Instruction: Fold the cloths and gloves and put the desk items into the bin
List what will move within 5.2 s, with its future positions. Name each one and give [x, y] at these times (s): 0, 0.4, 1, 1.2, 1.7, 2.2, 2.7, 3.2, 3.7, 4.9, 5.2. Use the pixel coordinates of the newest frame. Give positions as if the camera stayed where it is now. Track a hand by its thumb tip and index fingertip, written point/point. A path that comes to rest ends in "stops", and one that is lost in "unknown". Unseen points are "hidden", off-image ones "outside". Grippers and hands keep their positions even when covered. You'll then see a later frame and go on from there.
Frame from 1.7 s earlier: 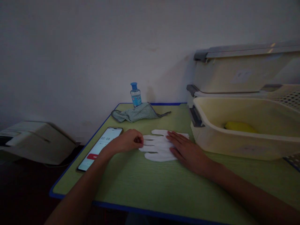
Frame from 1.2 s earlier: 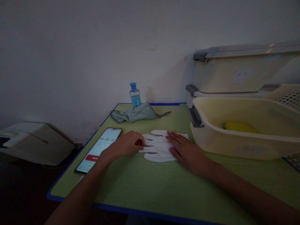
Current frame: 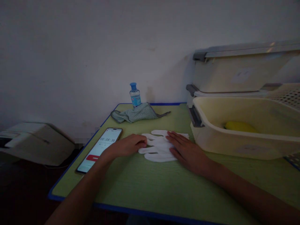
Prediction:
left hand: [146, 145]/[143, 150] [144, 149]/[143, 150] [140, 150]/[137, 147] [143, 140]/[137, 139] [147, 139]/[143, 138] [144, 140]/[143, 138] [144, 136]/[143, 137] [143, 137]/[141, 138] [142, 136]/[142, 135] [154, 130]/[153, 129] [154, 132]/[154, 130]

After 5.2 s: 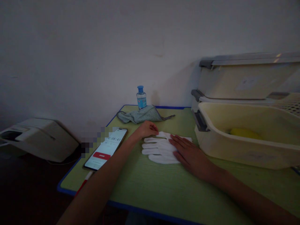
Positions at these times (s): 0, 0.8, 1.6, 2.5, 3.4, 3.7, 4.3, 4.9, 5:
white fabric glove: [167, 149] [168, 149] [169, 150] [171, 148] [171, 149] [172, 149] [171, 154] [171, 156] [170, 156]
left hand: [158, 134]/[158, 132] [150, 131]/[151, 130] [163, 135]/[167, 135] [173, 152]/[168, 136] [164, 153]/[172, 136] [173, 150]/[172, 137] [173, 160]/[183, 148] [165, 168]/[173, 150] [165, 170]/[174, 150]
right hand: [175, 151]/[169, 141] [174, 151]/[173, 138] [173, 149]/[173, 135] [175, 150]/[175, 137] [182, 154]/[180, 153] [184, 158]/[182, 161] [183, 184]/[172, 182] [175, 194]/[161, 184] [176, 183]/[165, 178]

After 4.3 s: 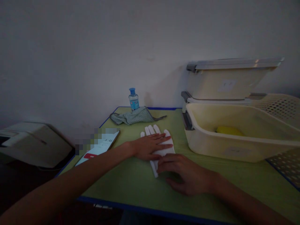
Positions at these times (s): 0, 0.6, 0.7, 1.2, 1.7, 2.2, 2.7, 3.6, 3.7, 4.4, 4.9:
left hand: [162, 158]/[172, 146] [155, 166]/[163, 148] [155, 167]/[164, 148] [170, 170]/[167, 143] [169, 170]/[166, 142] [169, 170]/[165, 141] [157, 149]/[164, 144] [157, 151]/[159, 152] [156, 151]/[158, 151] [154, 150]/[160, 150] [153, 150]/[157, 151]
right hand: [169, 179]/[160, 178] [162, 189]/[149, 181] [163, 178]/[153, 175] [171, 148]/[169, 137] [169, 146]/[171, 131] [170, 149]/[172, 131] [170, 150]/[165, 146] [171, 152]/[165, 153] stops

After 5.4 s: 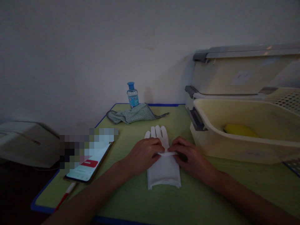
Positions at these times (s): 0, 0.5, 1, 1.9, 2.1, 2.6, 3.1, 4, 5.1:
white fabric glove: [162, 157] [163, 158] [162, 158] [162, 158] [162, 158] [166, 173] [163, 170] [163, 156] [163, 152]
left hand: [160, 154]/[163, 154] [159, 158]/[164, 158] [159, 159]/[160, 161] [160, 157]/[162, 160] [161, 156]/[163, 160] [169, 165]/[165, 177] [156, 136]/[159, 141] [158, 149]/[155, 134] [158, 138]/[160, 137]
right hand: [176, 154]/[167, 153] [180, 159]/[167, 155] [181, 157]/[169, 157] [172, 154]/[167, 152] [172, 153]/[167, 152] [176, 164]/[169, 168] [173, 164]/[177, 171] [173, 151]/[177, 157] [174, 151]/[170, 146]

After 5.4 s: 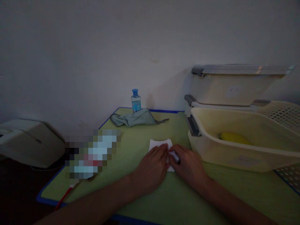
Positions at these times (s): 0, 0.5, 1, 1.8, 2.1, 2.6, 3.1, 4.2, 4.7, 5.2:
white fabric glove: [162, 153] [163, 155] [170, 158] [168, 169] [168, 169] [168, 170] [168, 170] [168, 169] [171, 170] [171, 171]
left hand: [169, 162]/[171, 151] [173, 180]/[170, 148] [166, 152]/[168, 150] [174, 179]/[175, 154] [174, 186]/[175, 154] [168, 191]/[175, 156] [168, 185]/[176, 165] [177, 178]/[181, 179] [162, 167]/[171, 170] [164, 169]/[169, 177]
right hand: [172, 154]/[169, 152] [171, 168]/[165, 163] [178, 146]/[177, 143] [176, 148]/[173, 151] [178, 152]/[175, 154] [180, 165]/[179, 165] [179, 168]/[178, 168] [183, 168]/[184, 174] [189, 167]/[182, 175] [182, 169]/[179, 176]

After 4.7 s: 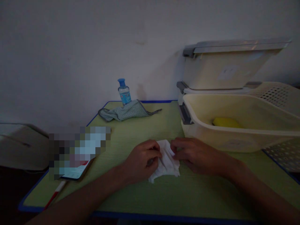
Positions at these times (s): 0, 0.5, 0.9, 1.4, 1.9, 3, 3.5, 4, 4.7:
left hand: [155, 158]/[164, 160] [157, 161]/[163, 167] [157, 160]/[164, 166] [153, 156]/[162, 160] [147, 162]/[153, 160] [147, 163]/[154, 169] [152, 168]/[153, 164] [147, 167]/[151, 170] [150, 164]/[154, 163]
right hand: [183, 156]/[175, 164] [175, 159]/[173, 165] [176, 156]/[176, 162] [170, 162]/[169, 166] [169, 163]/[166, 168] [171, 164]/[163, 169] [171, 165]/[162, 169] [169, 164]/[159, 169] [171, 166]/[158, 169]

